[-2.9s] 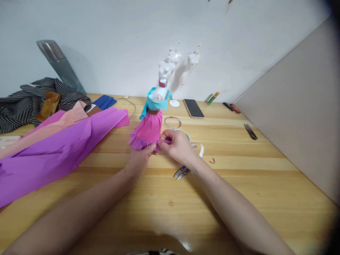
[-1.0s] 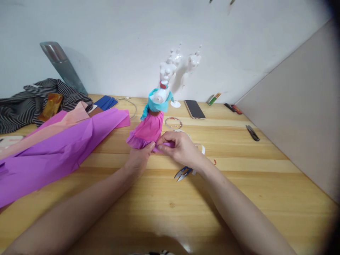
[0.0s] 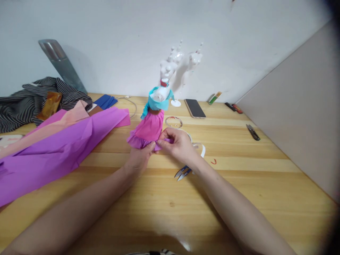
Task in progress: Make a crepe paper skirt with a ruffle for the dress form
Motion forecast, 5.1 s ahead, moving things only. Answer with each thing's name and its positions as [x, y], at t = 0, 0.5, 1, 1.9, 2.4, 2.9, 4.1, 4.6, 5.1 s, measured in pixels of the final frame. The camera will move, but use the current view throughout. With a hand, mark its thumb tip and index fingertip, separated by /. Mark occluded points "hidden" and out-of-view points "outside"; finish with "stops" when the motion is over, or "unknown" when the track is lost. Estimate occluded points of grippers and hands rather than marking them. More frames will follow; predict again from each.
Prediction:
right hand: [159, 141]/[161, 144] [156, 141]/[162, 143] [161, 143]/[165, 146] [159, 148]/[162, 149] [161, 147]/[160, 150] [161, 148]/[161, 152] [159, 143]/[166, 144] [159, 144]/[169, 142] [159, 145]/[165, 144]

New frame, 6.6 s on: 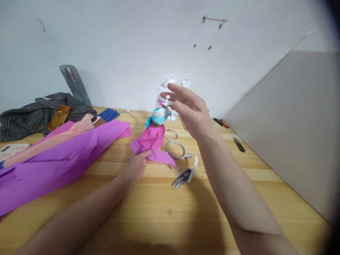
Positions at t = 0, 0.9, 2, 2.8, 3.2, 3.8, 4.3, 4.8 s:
left hand: [152, 149]/[151, 143] [145, 145]/[144, 143] [143, 147]/[144, 146] [147, 145]/[146, 143] [149, 147]/[147, 145] [149, 146]/[148, 143] [150, 147]/[150, 143] [150, 148]/[151, 145]
right hand: [166, 102]/[162, 86] [161, 97]/[157, 94] [163, 94]/[159, 93] [157, 99]/[156, 88] [174, 116]/[176, 107] [161, 156]/[164, 159] [153, 160]/[155, 162] [150, 161]/[147, 160]

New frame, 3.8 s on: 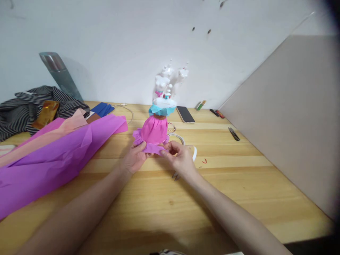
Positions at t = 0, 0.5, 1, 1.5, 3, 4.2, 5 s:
left hand: [148, 141]/[147, 138] [149, 142]/[149, 137] [149, 143]/[150, 139] [148, 144]/[150, 140] [148, 145]/[151, 142] [151, 146]/[151, 141] [154, 150]/[153, 147]
right hand: [161, 150]/[164, 153] [153, 155]/[155, 156] [150, 156]/[147, 156] [155, 156]/[147, 151] [154, 151]/[154, 156] [153, 146]/[159, 154] [158, 148]/[161, 154]

